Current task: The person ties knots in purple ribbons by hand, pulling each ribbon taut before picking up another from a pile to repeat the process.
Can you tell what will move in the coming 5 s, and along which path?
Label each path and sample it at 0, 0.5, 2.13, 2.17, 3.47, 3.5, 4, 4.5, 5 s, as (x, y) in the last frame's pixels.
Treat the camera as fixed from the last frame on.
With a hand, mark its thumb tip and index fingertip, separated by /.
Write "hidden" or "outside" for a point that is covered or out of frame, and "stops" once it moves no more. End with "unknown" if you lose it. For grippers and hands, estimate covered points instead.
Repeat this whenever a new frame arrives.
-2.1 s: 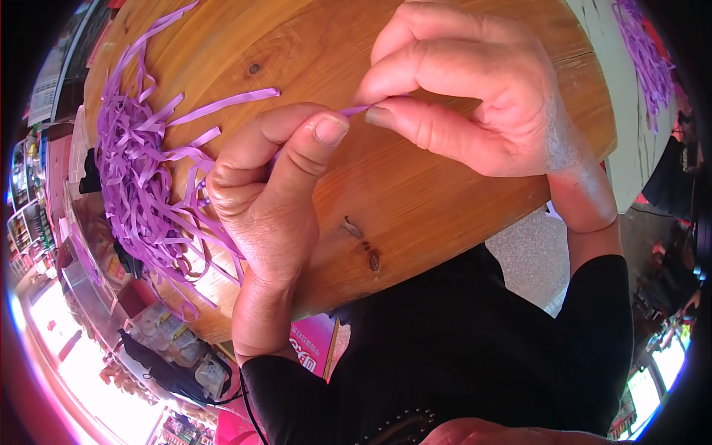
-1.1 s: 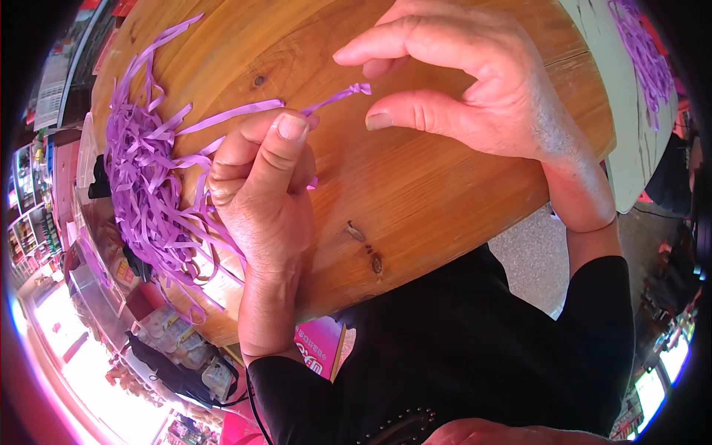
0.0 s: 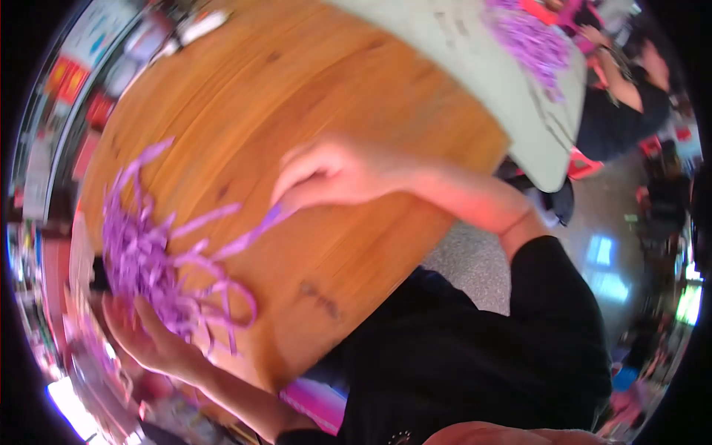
purple ribbon with bead clasp: (239, 245) (244, 242) (265, 262) (266, 259) (265, 251) (265, 250) (283, 254) (285, 260) (281, 263)
left hand: (123, 310)/(108, 300) (226, 259)/(231, 245) (253, 214)/(249, 209) (256, 213)/(251, 209) (242, 224)/(239, 213) (241, 224)/(237, 213) (253, 225)/(251, 216) (255, 224)/(251, 213) (255, 223)/(258, 221)
right hand: (288, 218)/(274, 212) (271, 227)/(261, 216) (302, 199)/(279, 192) (303, 198)/(280, 190) (299, 224)/(292, 220) (300, 228)/(290, 226) (277, 225)/(254, 217) (280, 231)/(270, 221) (280, 221)/(282, 212)

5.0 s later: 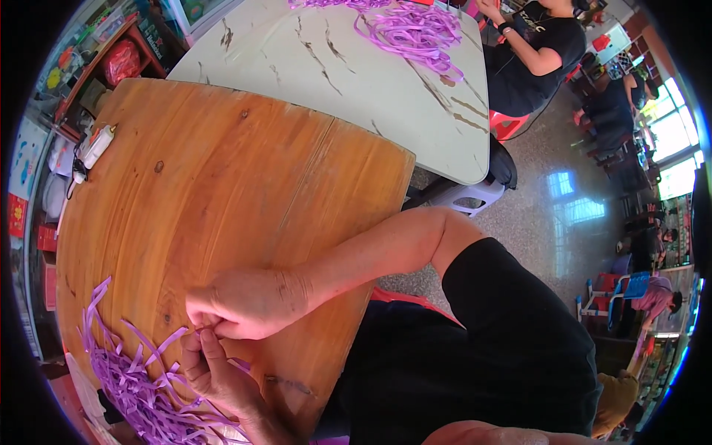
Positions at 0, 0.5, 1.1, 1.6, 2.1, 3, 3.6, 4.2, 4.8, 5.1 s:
purple ribbon with bead clasp: (239, 364) (242, 368) (222, 337) (195, 385) (213, 343) (213, 345) (234, 367) (241, 366) stops
left hand: (204, 334)/(206, 331) (215, 336)/(215, 335) (223, 331)/(220, 322) (226, 325)/(220, 320) (227, 327)/(219, 324) (223, 339)/(213, 329) (221, 336)/(211, 326) (234, 339)/(221, 325) (221, 332)/(212, 322) (222, 328)/(214, 319)
right hand: (220, 332)/(218, 324) (236, 338)/(226, 325) (234, 319)/(229, 312) (230, 316)/(218, 312) (226, 312)/(226, 312) (223, 321)/(220, 319) (223, 326)/(210, 324) (233, 321)/(228, 327) (234, 322)/(193, 311) (247, 325)/(207, 324)

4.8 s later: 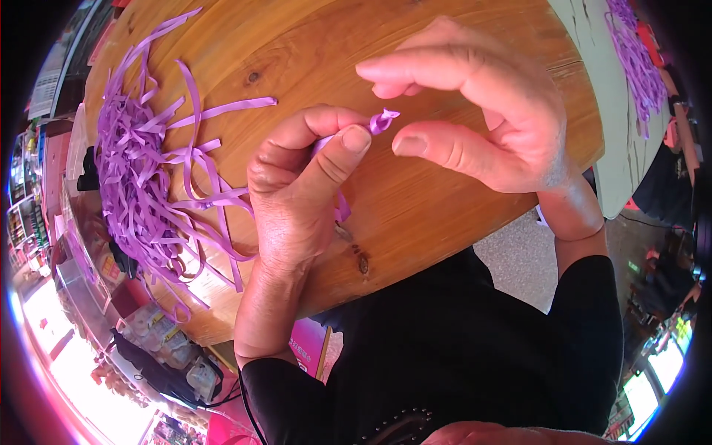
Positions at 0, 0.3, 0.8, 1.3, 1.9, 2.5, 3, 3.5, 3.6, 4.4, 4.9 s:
purple ribbon with bead clasp: (342, 207) (342, 208) (330, 202) (334, 205) (374, 105) (307, 138) (319, 209) (268, 176) (285, 153) (286, 159) (270, 159)
left hand: (357, 137)/(352, 114) (361, 133)/(356, 113) (344, 124)/(340, 116) (349, 127)/(345, 119) (370, 133)/(367, 118) (277, 184)/(272, 167) (330, 218)/(321, 203) (181, 259)/(174, 256) (165, 264)/(162, 262) (155, 293)/(155, 288) (129, 286)/(130, 285)
right hand: (405, 138)/(377, 75) (398, 154)/(362, 111) (423, 109)/(417, 85) (402, 127)/(392, 94) (503, 32)/(489, 10) outside (345, 216)/(312, 197) (556, 61)/(536, 40) (578, 45)/(560, 27) (612, 27)/(600, 11) (598, 12)/outside

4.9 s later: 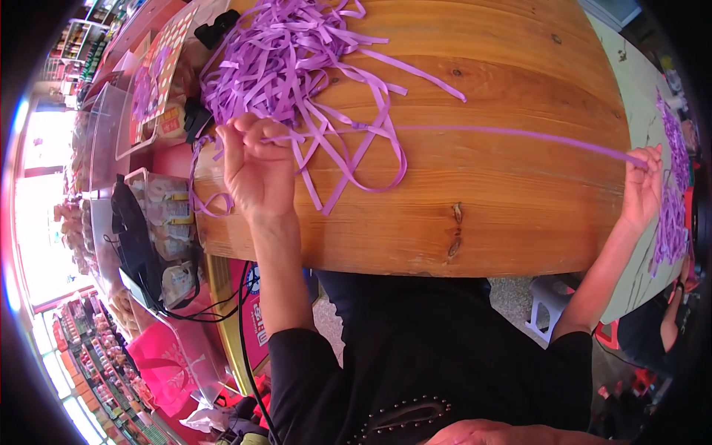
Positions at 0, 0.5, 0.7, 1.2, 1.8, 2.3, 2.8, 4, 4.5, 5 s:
purple ribbon with bead clasp: (467, 128) (476, 167) (475, 165) (479, 167) (480, 173) (477, 175) (472, 169) (475, 172) (491, 178) (465, 175)
left hand: (216, 133)/(223, 130) (409, 138)/(420, 127) (434, 148)/(445, 137) (461, 161)/(470, 157) (462, 177)/(468, 170) (464, 183)/(467, 167) (458, 177)/(459, 160) (460, 182)/(460, 163) (464, 173)/(469, 162) (442, 145)/(457, 145)
right hand: (658, 162)/(656, 139) (536, 156)/(539, 117) (500, 173)/(501, 127) (483, 184)/(483, 155) (483, 180)/(482, 163) (488, 177)/(486, 162) (484, 182)/(470, 146) (497, 169)/(492, 151) (497, 159)/(493, 137) (493, 166)/(489, 146)

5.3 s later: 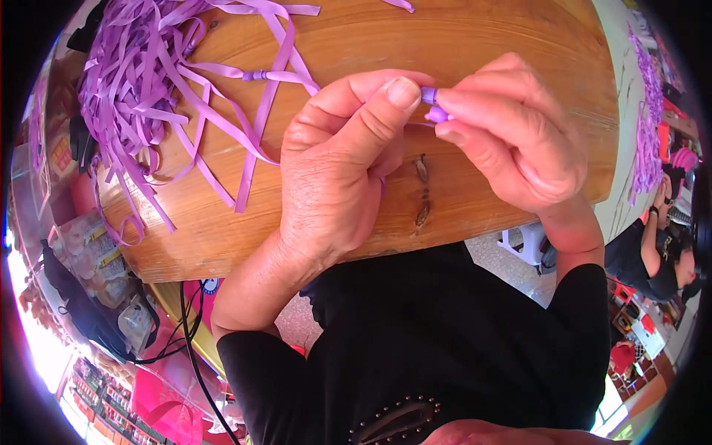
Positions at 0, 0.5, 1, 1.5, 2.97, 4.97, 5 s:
purple ribbon with bead clasp: (423, 120) (452, 130) (444, 102) (441, 107) (436, 97) (443, 121) (442, 122)
left hand: (398, 82)/(422, 79) (425, 107)/(423, 79) (429, 121)/(429, 92) (428, 113)/(425, 84) (409, 95)/(417, 78) (428, 139)/(427, 116) (428, 139)/(427, 116)
right hand: (450, 133)/(451, 105) (475, 107)/(463, 76) (469, 108)/(462, 80) (470, 107)/(466, 99) (455, 126)/(454, 88) (460, 129)/(457, 98) (461, 131)/(457, 100)

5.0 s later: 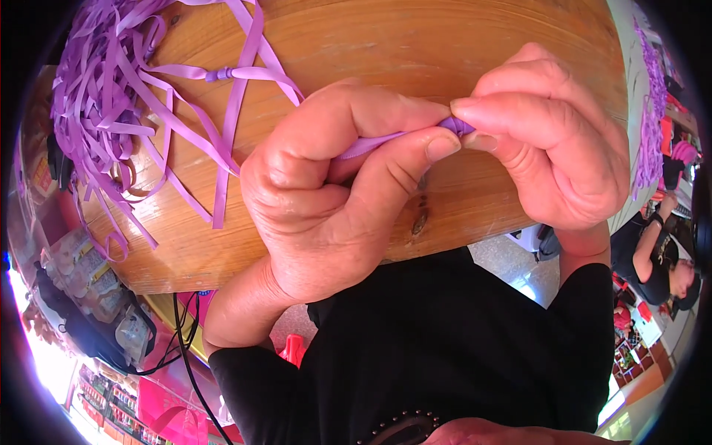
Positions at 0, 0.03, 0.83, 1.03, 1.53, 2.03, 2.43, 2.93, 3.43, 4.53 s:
purple ribbon with bead clasp: (454, 126) (452, 126) (469, 129) (470, 143) (396, 105) (466, 122) (459, 103) (475, 130) (495, 160) (417, 136)
left hand: (435, 147)/(435, 120) (434, 147)/(434, 120) (436, 155)/(436, 126) (434, 165)/(440, 138) (433, 172)/(442, 145) (443, 139)/(445, 113) (437, 112)/(439, 83) (424, 109)/(435, 76) (449, 129)/(453, 104) (450, 132)/(454, 111)
right hand: (473, 134)/(473, 98) (474, 136)/(474, 101) (486, 144)/(493, 103) (485, 156)/(488, 114) (483, 167)/(494, 129) (481, 137)/(476, 131) (481, 110)/(478, 92) (499, 74)/(467, 61) (537, 129)/(534, 88) (474, 157)/(485, 111)

